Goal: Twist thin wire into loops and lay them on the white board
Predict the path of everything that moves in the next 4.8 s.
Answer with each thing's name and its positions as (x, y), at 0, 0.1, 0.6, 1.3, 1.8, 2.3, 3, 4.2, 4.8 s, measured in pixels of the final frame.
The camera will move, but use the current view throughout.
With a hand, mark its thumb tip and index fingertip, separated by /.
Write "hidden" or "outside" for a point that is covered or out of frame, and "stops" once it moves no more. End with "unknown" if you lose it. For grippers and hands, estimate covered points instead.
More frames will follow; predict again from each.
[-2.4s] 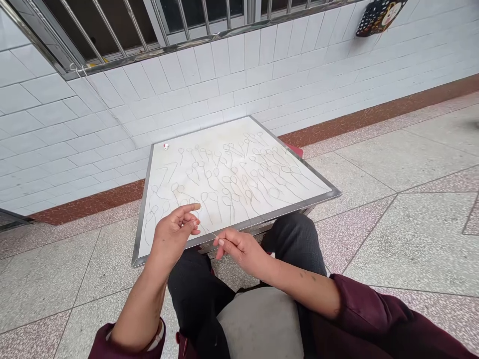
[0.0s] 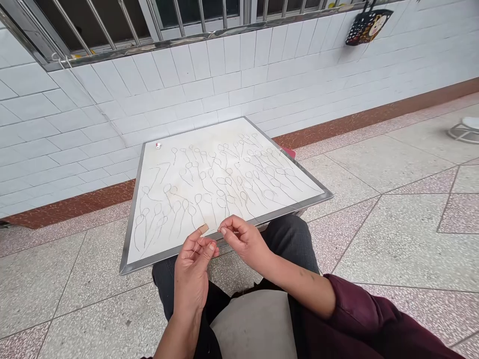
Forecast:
thin metal wire: (219, 238) (222, 236) (215, 239) (213, 241) (207, 244) (210, 242) (210, 243) (213, 235) (213, 238)
left hand: (213, 242)/(206, 227) (210, 241)/(204, 228) (206, 243)/(202, 226) (203, 240)/(205, 225) (197, 238)/(200, 225) (198, 242)/(201, 226) (200, 247)/(203, 230) (199, 241)/(200, 224) (208, 239)/(193, 224)
right hand: (221, 231)/(220, 234) (221, 233)/(216, 232) (222, 240)/(212, 240) (222, 240)/(214, 241) (223, 244)/(211, 247) (218, 246)/(213, 241) (218, 243)/(213, 247) (219, 236)/(214, 240) (217, 238)/(216, 244)

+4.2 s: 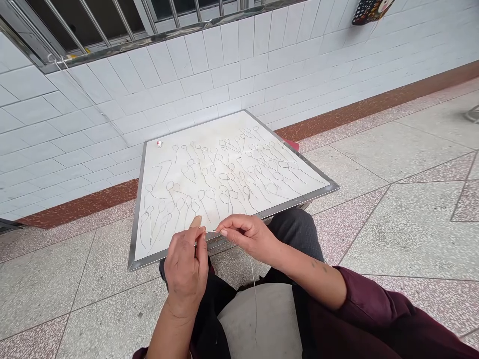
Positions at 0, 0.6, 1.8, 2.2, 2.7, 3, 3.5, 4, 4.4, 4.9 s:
thin metal wire: (215, 231) (215, 235) (215, 233) (221, 231) (236, 234) (237, 234) (229, 217) (214, 231) (214, 229) (218, 225)
left hand: (202, 238)/(202, 221) (210, 236)/(195, 222) (188, 238)/(176, 224) (196, 236)/(194, 224) (240, 267)/(248, 261) (243, 266)/(252, 264) (197, 239)/(195, 229) (198, 231)/(198, 223) (207, 232)/(215, 217) (211, 230)/(216, 208)
right hand: (221, 233)/(216, 236) (219, 235)/(218, 240) (221, 235)/(219, 238) (222, 230)/(221, 231) (226, 201)/(225, 202) (227, 200)/(225, 200) (224, 215)/(220, 216) (216, 232)/(214, 224) (218, 231)/(217, 232) (219, 226)/(221, 228)

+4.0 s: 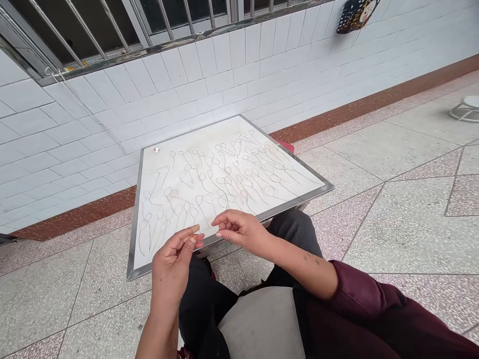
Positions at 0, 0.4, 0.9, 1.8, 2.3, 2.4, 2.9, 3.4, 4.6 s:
thin metal wire: (212, 235) (212, 234) (215, 229) (215, 232) (217, 230) (216, 228) (211, 234) (202, 239) (212, 254)
left hand: (196, 236)/(196, 228) (205, 236)/(213, 221) (209, 234)/(213, 212) (209, 232)/(211, 213) (216, 225)/(214, 208) (215, 223)/(212, 206) (206, 217)/(202, 200) (186, 212)/(181, 197) (198, 244)/(199, 241)
right hand: (215, 236)/(212, 228) (216, 235)/(215, 236) (217, 230)/(219, 232) (215, 233)/(223, 227) (216, 231)/(225, 221) (218, 230)/(225, 221) (215, 252)/(214, 247) (215, 272)/(216, 271) (216, 255)/(222, 261)

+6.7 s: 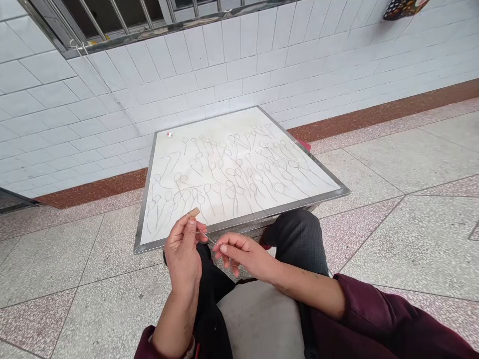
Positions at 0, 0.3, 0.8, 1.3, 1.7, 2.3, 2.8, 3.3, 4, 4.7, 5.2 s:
thin metal wire: (210, 240) (212, 249) (213, 252) (214, 250) (214, 248) (213, 237) (215, 242) (218, 248) (216, 245) (218, 246) (219, 239)
left hand: (194, 218)/(197, 212) (195, 217)/(199, 214) (198, 217)/(205, 212) (195, 217)/(201, 213) (196, 217)/(200, 212) (199, 218)/(201, 214) (202, 220)/(205, 217) (201, 219)/(205, 218) (197, 220)/(201, 219) (199, 219)/(202, 219) (202, 218)/(204, 213)
right hand: (220, 247)/(214, 251) (218, 255)/(215, 260) (216, 258)/(218, 262) (215, 257)/(221, 260) (215, 255)/(218, 261) (221, 244)/(217, 249) (219, 249)/(219, 250) (219, 255)/(228, 256) (220, 250)/(226, 256) (220, 256)/(228, 261) (224, 248)/(227, 256)

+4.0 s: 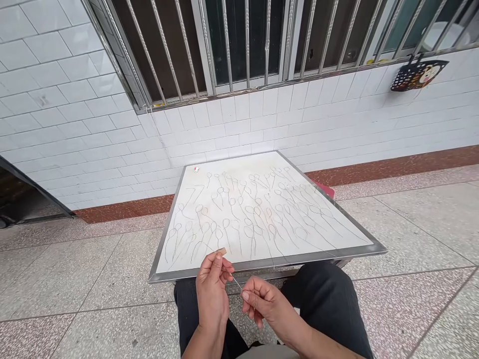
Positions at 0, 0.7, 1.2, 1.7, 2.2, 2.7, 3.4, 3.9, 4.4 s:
thin metal wire: (237, 283) (238, 285) (240, 278) (241, 274) (240, 281) (241, 283) (244, 280) (244, 263) (250, 259)
left hand: (222, 253)/(224, 252) (223, 252)/(224, 253) (227, 251)/(228, 247) (228, 253)/(226, 250) (226, 256)/(229, 254) (227, 256)/(231, 255) (234, 258)/(238, 258) (251, 266)/(256, 270) (221, 254)/(217, 248)
right hand: (241, 290)/(245, 300) (241, 297)/(247, 306) (245, 289)/(247, 299) (248, 283)/(245, 293) (245, 291)/(246, 295) (249, 305)/(245, 304) (247, 284)/(246, 275) (240, 254)/(237, 255) (245, 248)/(247, 253)

